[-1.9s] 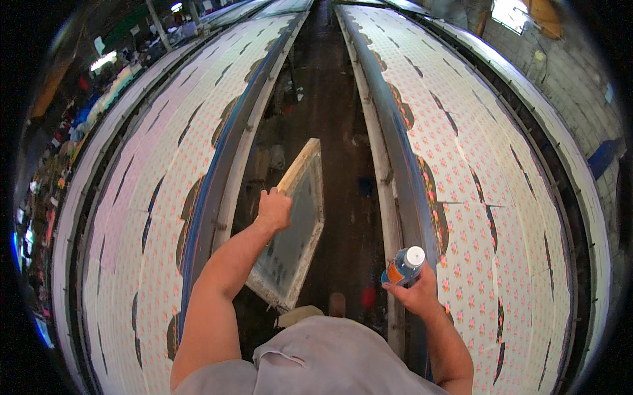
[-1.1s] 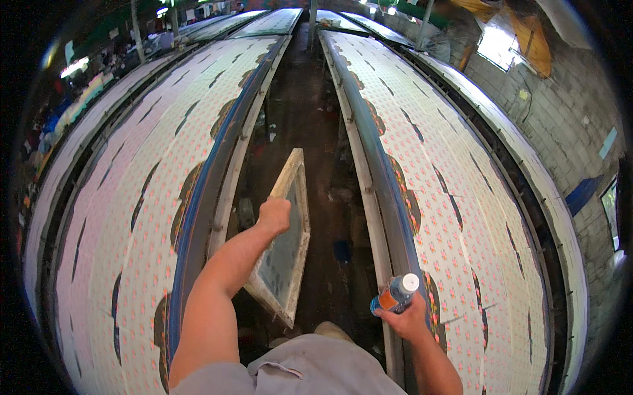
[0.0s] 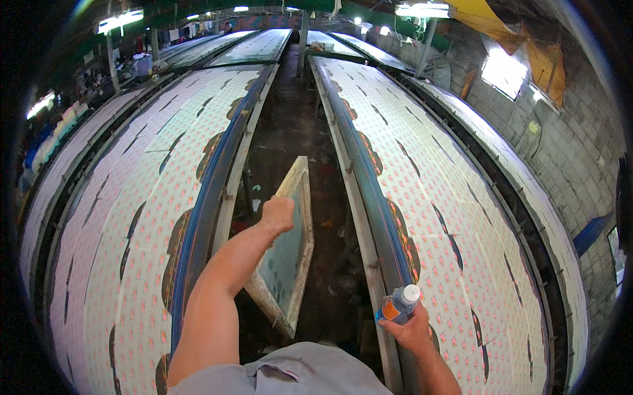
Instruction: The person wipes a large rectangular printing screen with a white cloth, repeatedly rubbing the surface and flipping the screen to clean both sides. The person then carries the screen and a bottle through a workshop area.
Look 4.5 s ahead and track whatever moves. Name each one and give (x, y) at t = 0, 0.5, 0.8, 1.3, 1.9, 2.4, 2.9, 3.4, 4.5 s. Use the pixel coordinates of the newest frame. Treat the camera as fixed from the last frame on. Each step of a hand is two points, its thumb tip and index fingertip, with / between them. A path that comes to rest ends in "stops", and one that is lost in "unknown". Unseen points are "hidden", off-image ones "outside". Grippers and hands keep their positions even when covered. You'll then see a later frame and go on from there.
wooden-framed printing screen: (285, 249) (284, 178) (285, 144) (292, 115) (296, 97) (295, 85) (295, 76) (294, 72) (285, 80)
plastic bottle with orange label and white cap: (398, 306) (386, 208) (362, 160) (355, 117) (346, 93) (337, 80) (333, 73) (327, 63) (321, 60)
left hand: (284, 220)/(283, 215) (284, 161)/(284, 157) (284, 132)/(284, 128) (290, 103)/(291, 101) (295, 89)/(295, 88) (295, 79)/(295, 78) (296, 71)/(296, 70) (295, 67)/(295, 67) (281, 76)/(280, 77)
right hand: (377, 325)/(395, 299) (370, 218)/(383, 204) (352, 169)/(361, 157) (345, 122)/(355, 116) (338, 96)/(346, 93) (330, 82)/(337, 80) (328, 75)/(334, 73) (322, 65)/(327, 64) (318, 61)/(321, 61)

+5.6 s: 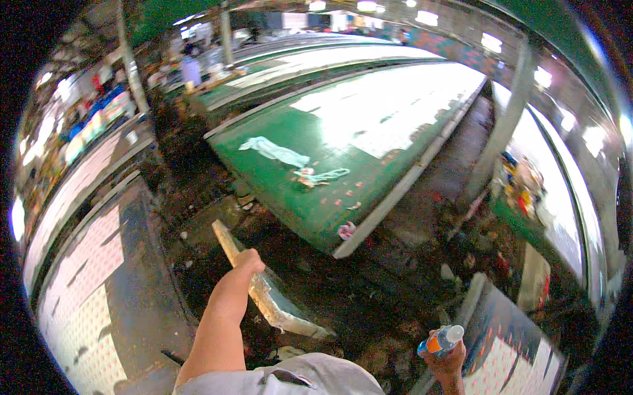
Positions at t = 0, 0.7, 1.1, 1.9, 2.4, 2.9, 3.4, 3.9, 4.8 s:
wooden-framed printing screen: (267, 287) (231, 253) (205, 224) (174, 189) (169, 172) (163, 139) (164, 134) (162, 130) (159, 115)
plastic bottle with orange label and white cap: (440, 342) (350, 237) (319, 201) (235, 157) (222, 139) (214, 118) (199, 111) (188, 108) (180, 100)
left hand: (258, 267)/(253, 262) (214, 235)/(209, 233) (190, 207)/(186, 205) (170, 173)/(167, 172) (166, 160)/(164, 160) (157, 130)/(156, 130) (161, 124)/(160, 123) (162, 121)/(162, 120) (156, 110)/(155, 110)
right hand: (418, 349)/(439, 330) (339, 251)/(345, 231) (311, 216)/(314, 197) (226, 168)/(235, 155) (214, 146)/(221, 138) (207, 125)/(214, 117) (194, 112)/(201, 111) (184, 114)/(189, 107) (177, 103)/(179, 100)

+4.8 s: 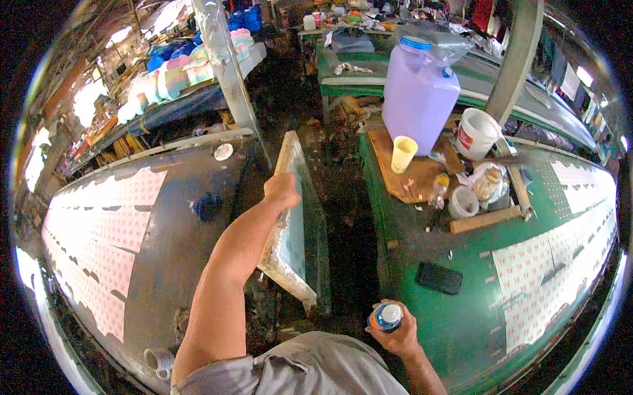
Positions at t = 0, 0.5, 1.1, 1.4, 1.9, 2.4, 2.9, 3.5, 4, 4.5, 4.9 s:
wooden-framed printing screen: (295, 225) (297, 154) (283, 134) (286, 130) (278, 127) (247, 130) (230, 125) (204, 112) (194, 106) (196, 101) (193, 86)
plastic bottle with orange label and white cap: (385, 318) (353, 180) (351, 110) (356, 109) (342, 83) (326, 68) (294, 59) (247, 61) (226, 59) stops
left hand: (291, 197)/(288, 188) (299, 127)/(295, 123) (276, 106)/(275, 106) (282, 115)/(279, 115) (273, 117)/(271, 119) (237, 119)/(234, 121) (218, 118)/(215, 121) (187, 109)/(183, 111) (179, 105)/(176, 105) (179, 99)/(176, 101) (175, 81)/(171, 83)
right hand: (366, 328)/(382, 305) (341, 200)/(355, 178) (339, 126)/(349, 116) (366, 109)/(361, 116) (336, 90)/(349, 87) (323, 77)/(330, 74) (294, 67)/(296, 64) (250, 72)/(247, 67) (227, 68)/(227, 63) (249, 94)/(248, 94) (242, 131)/(249, 138)

